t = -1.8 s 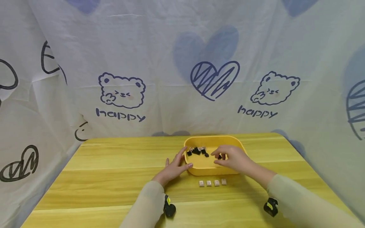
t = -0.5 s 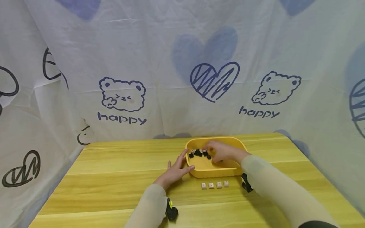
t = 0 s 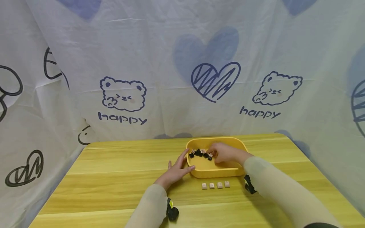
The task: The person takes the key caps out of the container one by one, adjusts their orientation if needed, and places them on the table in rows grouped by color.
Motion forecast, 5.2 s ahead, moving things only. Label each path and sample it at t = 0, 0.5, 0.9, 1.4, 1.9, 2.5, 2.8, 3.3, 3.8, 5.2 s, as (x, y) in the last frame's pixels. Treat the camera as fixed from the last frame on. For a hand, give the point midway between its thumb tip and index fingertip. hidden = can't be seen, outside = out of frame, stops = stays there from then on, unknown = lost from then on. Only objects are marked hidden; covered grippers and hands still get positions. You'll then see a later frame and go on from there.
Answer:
pale pink key cap: (210, 155) (214, 162) (220, 160) (228, 161) (232, 167) (235, 184) stops
right hand: (209, 155) (212, 160) (215, 159) (224, 159) (229, 166) (230, 181) (229, 182) (228, 180) (229, 181) (207, 152)

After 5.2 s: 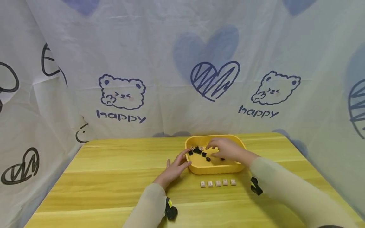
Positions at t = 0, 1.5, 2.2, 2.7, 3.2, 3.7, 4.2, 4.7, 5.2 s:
pale pink key cap: (201, 148) (209, 152) (225, 158) (235, 171) (239, 179) stops
right hand: (206, 151) (205, 152) (219, 158) (231, 170) (235, 177) (235, 178) (236, 178) (221, 165) (203, 153)

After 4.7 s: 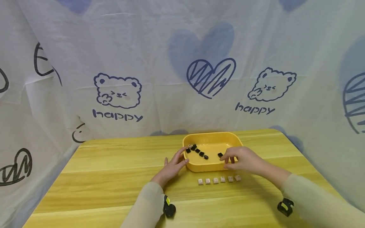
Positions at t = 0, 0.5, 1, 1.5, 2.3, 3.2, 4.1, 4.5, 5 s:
pale pink key cap: (190, 146) (190, 146) (190, 146) (193, 150) (197, 156) (231, 157) (245, 177) stops
right hand: (219, 162) (200, 151) (191, 148) (188, 148) (195, 155) (227, 157) (242, 174) stops

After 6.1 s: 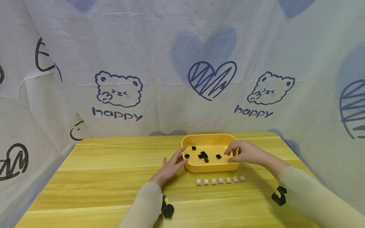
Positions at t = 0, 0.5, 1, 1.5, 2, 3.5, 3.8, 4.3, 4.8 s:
black key cap: (206, 160) (206, 160) (205, 161) (209, 159) (211, 154) (199, 188) stops
right hand: (223, 157) (207, 158) (201, 161) (205, 160) (206, 155) (196, 186) (196, 187) (196, 188) (199, 177)

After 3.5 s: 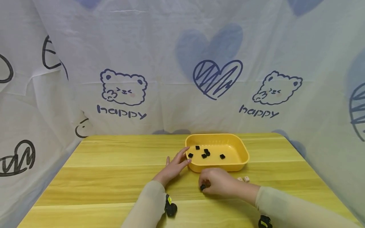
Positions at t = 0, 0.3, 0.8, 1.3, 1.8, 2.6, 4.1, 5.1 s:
black key cap: (204, 156) (204, 156) (204, 156) (204, 156) (204, 156) (204, 156) (213, 162) (212, 184)
right hand: (200, 185) (199, 187) (199, 188) (202, 177) (207, 156) (202, 156) (210, 161) (209, 182)

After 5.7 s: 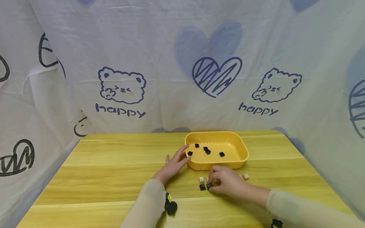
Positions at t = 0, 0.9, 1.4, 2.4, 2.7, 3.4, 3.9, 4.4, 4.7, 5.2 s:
black key cap: (222, 154) (222, 154) (222, 154) (222, 154) (222, 154) (224, 154) (219, 168) (219, 183) stops
right hand: (206, 184) (206, 184) (214, 162) (217, 153) (218, 153) (219, 153) (216, 166) (216, 179) (215, 182) (215, 183)

